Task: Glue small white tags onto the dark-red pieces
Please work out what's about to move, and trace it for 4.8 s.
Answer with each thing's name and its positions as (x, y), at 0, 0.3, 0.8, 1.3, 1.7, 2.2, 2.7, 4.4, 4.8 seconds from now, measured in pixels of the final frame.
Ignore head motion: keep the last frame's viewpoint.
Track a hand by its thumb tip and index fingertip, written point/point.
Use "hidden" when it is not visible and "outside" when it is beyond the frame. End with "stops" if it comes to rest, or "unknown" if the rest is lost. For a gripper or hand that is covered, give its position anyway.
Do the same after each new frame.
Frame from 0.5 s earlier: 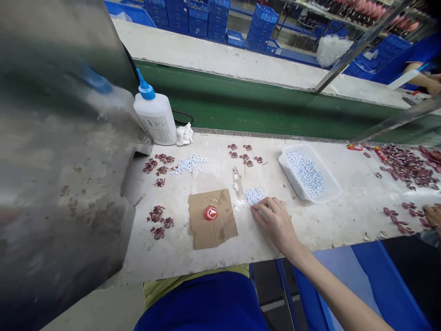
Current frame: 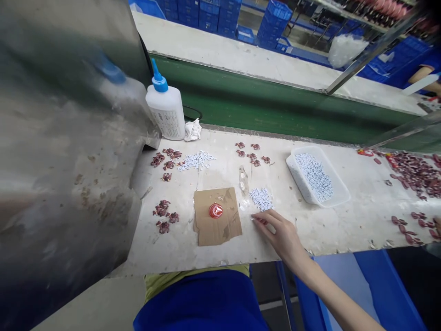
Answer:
dark-red piece: hidden hidden (197, 243) (194, 240) (195, 246) (199, 243) (210, 251) (248, 143) (248, 143)
small white tag: hidden hidden (251, 222) (235, 217) (222, 210) (221, 212) (211, 247) hidden hidden
right hand: (258, 221)/(254, 220) (261, 224)/(250, 225) (254, 222)/(253, 224) (238, 218)/(236, 218) (228, 211)/(221, 212) (228, 215)/(221, 216) (218, 252)/(208, 249) (258, 202)/(255, 202) (257, 212)/(250, 213)

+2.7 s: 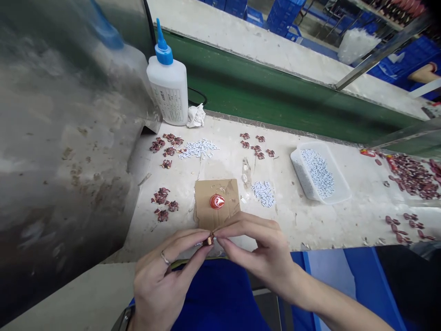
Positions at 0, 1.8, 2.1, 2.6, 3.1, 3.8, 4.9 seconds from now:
dark-red piece: (208, 241) (254, 134) stops
dark-red piece: hidden hidden hidden hidden hidden (193, 239) (207, 235)
small white tag: hidden hidden hidden hidden (249, 198) (242, 196) (218, 233)
right hand: (221, 243)/(212, 239) (260, 194)/(256, 195) (258, 205)/(251, 205) (252, 202)/(251, 203) (253, 200)/(250, 202) (247, 198)/(244, 201) (227, 237)/(219, 237)

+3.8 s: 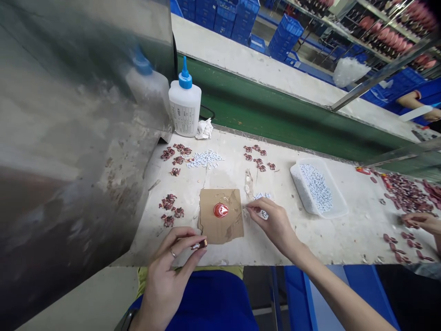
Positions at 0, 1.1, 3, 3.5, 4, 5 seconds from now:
dark-red piece: (199, 245) (214, 241) hidden hidden hidden hidden
dark-red piece: hidden hidden hidden hidden (169, 261) (207, 248)
small white tag: (245, 206) (226, 239) hidden hidden hidden hidden
small white tag: hidden hidden hidden hidden (229, 208) (224, 239)
left hand: (201, 247)/(205, 241) (213, 244)/(216, 238) unknown
right hand: (250, 208)/(247, 211) (233, 244)/(227, 242) (247, 216)/(246, 216) (253, 213)/(247, 216) (235, 212)/(230, 211) (231, 242)/(227, 241)

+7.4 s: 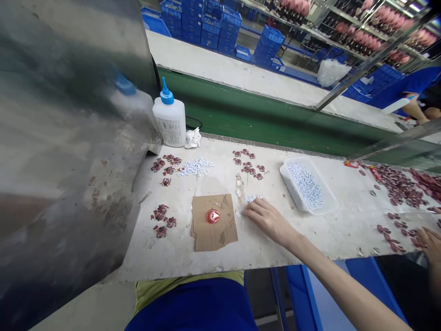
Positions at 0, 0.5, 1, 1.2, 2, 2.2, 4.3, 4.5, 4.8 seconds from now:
dark-red piece: hidden hidden (169, 274) (186, 254) (196, 247) (201, 253) hidden hidden hidden
small white tag: hidden (243, 216) (222, 216) (220, 215) (218, 219) (212, 246) hidden hidden hidden
right hand: (250, 214)/(243, 216) (248, 217)/(243, 220) (227, 217)/(225, 219) (225, 216)/(220, 218) (224, 220)/(221, 222) (217, 251)/(213, 250) (251, 201)/(248, 202) (248, 201)/(245, 203) (244, 212)/(242, 215)

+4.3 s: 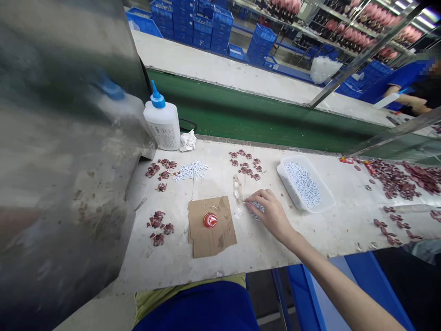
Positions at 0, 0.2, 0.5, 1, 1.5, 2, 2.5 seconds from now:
dark-red piece: hidden hidden hidden (161, 282) (180, 266) (187, 266) (199, 269)
small white tag: hidden hidden hidden (239, 216) (220, 220) (217, 221) (211, 264)
right hand: (249, 203)/(246, 204) (246, 203)/(244, 205) (242, 214)/(241, 218) (245, 218)/(240, 218) (224, 220)/(223, 222) (222, 222)/(218, 224) (216, 268)/(214, 269)

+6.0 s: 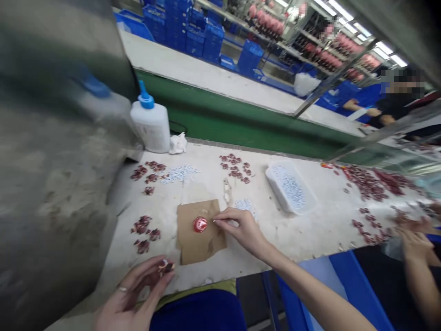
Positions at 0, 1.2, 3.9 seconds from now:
dark-red piece: (165, 267) (182, 269) hidden
small white tag: (213, 221) (198, 255) hidden
left hand: (168, 276)/(157, 266) (182, 272)/(183, 264) unknown
right hand: (215, 221)/(211, 222) (205, 257)/(198, 258) (246, 219)/(241, 219)

